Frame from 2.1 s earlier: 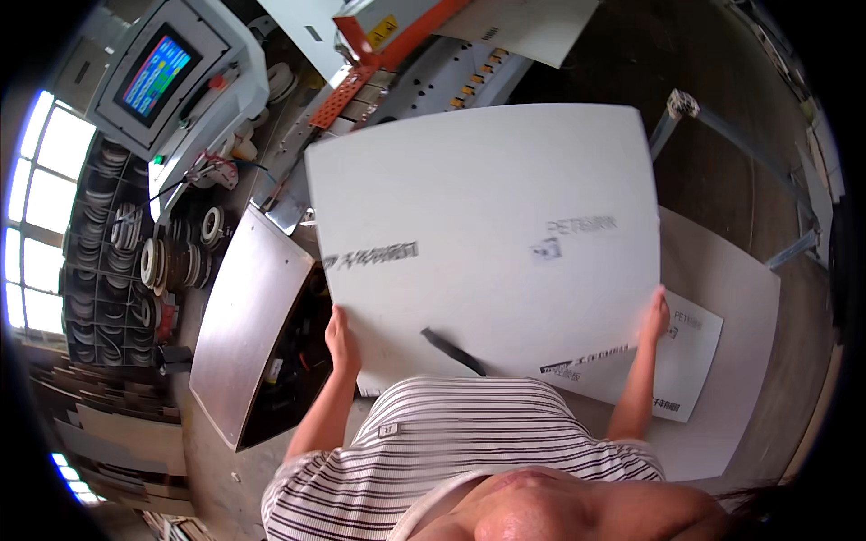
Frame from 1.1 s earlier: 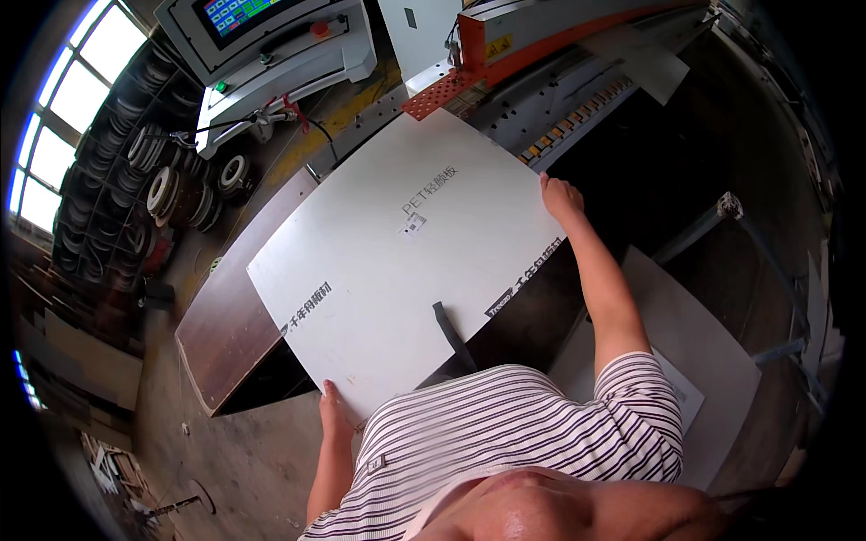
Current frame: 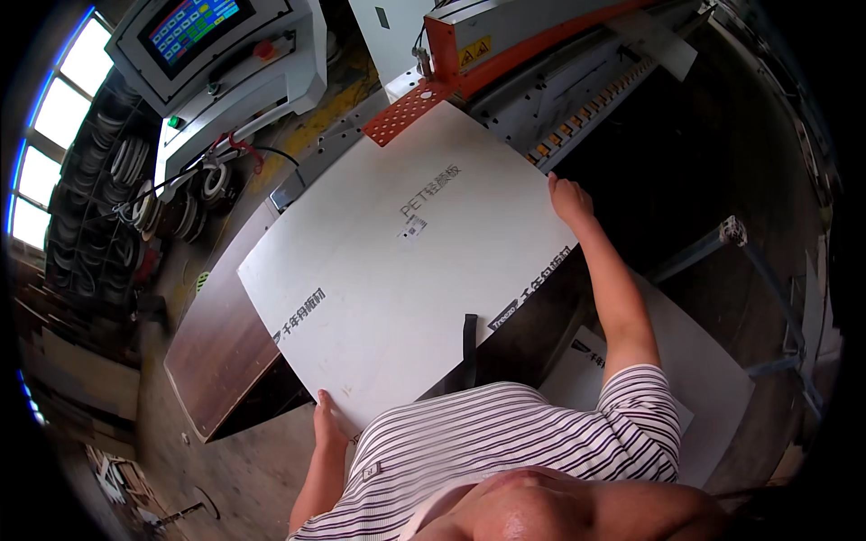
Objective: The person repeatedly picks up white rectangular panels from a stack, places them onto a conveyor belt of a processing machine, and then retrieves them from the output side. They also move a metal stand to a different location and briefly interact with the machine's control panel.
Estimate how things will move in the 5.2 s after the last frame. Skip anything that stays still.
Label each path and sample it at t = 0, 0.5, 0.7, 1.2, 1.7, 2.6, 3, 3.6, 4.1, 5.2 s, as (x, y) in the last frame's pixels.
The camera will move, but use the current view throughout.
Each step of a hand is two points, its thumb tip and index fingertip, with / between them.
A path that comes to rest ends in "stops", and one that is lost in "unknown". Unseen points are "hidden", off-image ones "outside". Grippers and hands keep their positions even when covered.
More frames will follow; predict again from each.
large white PET panel: (403, 257) (439, 236) (446, 248) (501, 225) (689, 56) stops
narrower white PET panel: (589, 375) (589, 375) (589, 375) (606, 456) (605, 451) (551, 433) (513, 381) (338, 351) (325, 333) (355, 278)
left hand: (321, 391)/(339, 387) (355, 353)/(375, 352) (358, 363)/(377, 364) (405, 315)/(421, 313) (498, 346)/(501, 360) (462, 388)/(441, 396) (314, 398)/(328, 399) (255, 449)/(276, 442) (290, 452)/(254, 435) (304, 451)/(259, 419)
right hand: (552, 174)/(558, 195) (580, 153)/(586, 154) (559, 253)/(568, 244) (513, 463)/(543, 452) (510, 453)/(542, 443) (614, 506)/(607, 504) (659, 405)/(651, 398) (498, 242)/(510, 241) (484, 283)/(473, 291) (502, 254)/(488, 271)

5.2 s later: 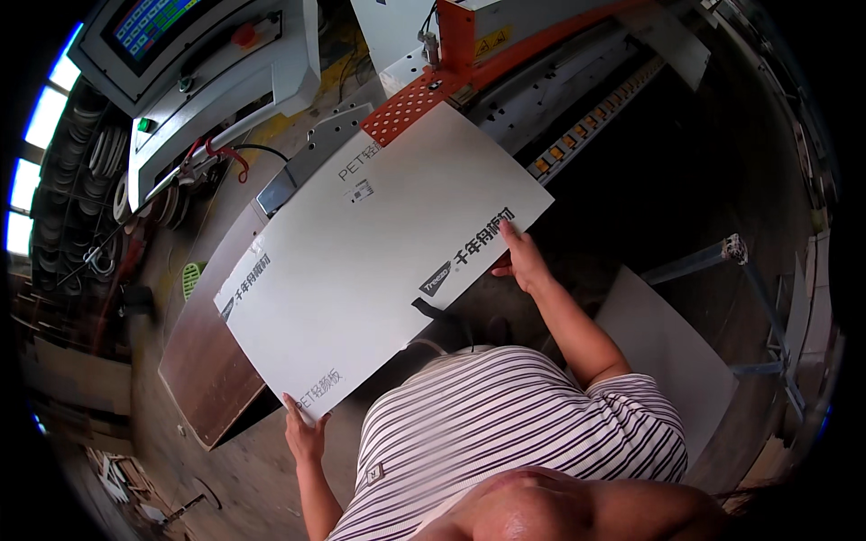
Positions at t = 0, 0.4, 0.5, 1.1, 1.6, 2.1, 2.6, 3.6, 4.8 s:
narrower white PET panel: (372, 250) (395, 228) (408, 219) (468, 181) (512, 127) (542, 89) (546, 79) (601, 44) hidden
metal cart with a pale board top: (670, 352) (670, 352) (670, 352) (670, 352) (670, 352) (684, 350) (674, 330) (692, 298) (735, 265)
left hand: (326, 418)/(281, 394) (342, 408)/(296, 381) (352, 400)/(304, 372) (404, 327)/(402, 297) (463, 244)/(461, 215) (491, 199)/(493, 172) (502, 171)/(505, 146) (635, 104)/(638, 92) (749, 64)/(750, 57)
right hand: (504, 221)/(490, 236) (525, 196)/(512, 210) (536, 185)/(522, 197) (507, 224)/(518, 210) (695, 211)/(706, 218) (735, 227)/(735, 237) (745, 242)/(741, 242) (750, 229)/(747, 230) (769, 209)/(763, 207)

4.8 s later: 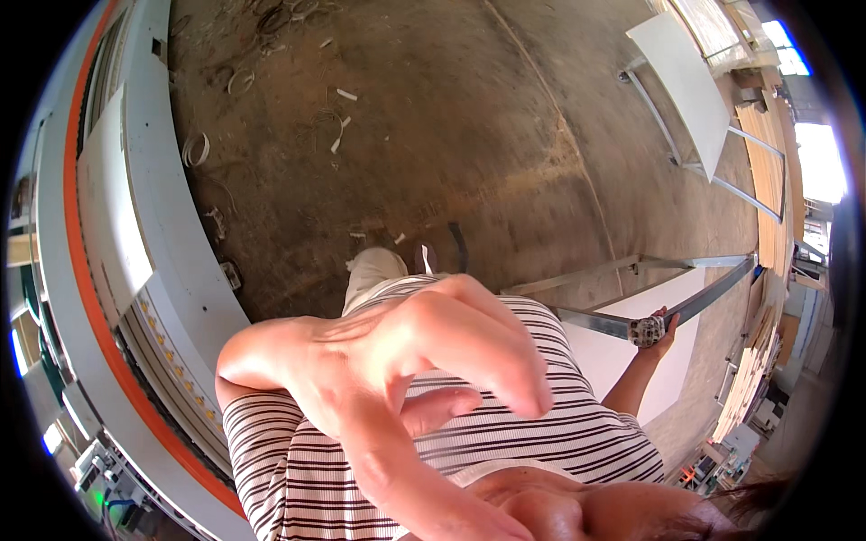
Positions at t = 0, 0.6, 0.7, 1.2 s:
metal cart with a pale board top: (643, 338) (640, 245) (643, 228) (674, 146)
right hand: (678, 311)/(664, 306) (687, 200)/(665, 198) (694, 172)/(671, 170) (695, 50)/(674, 56)

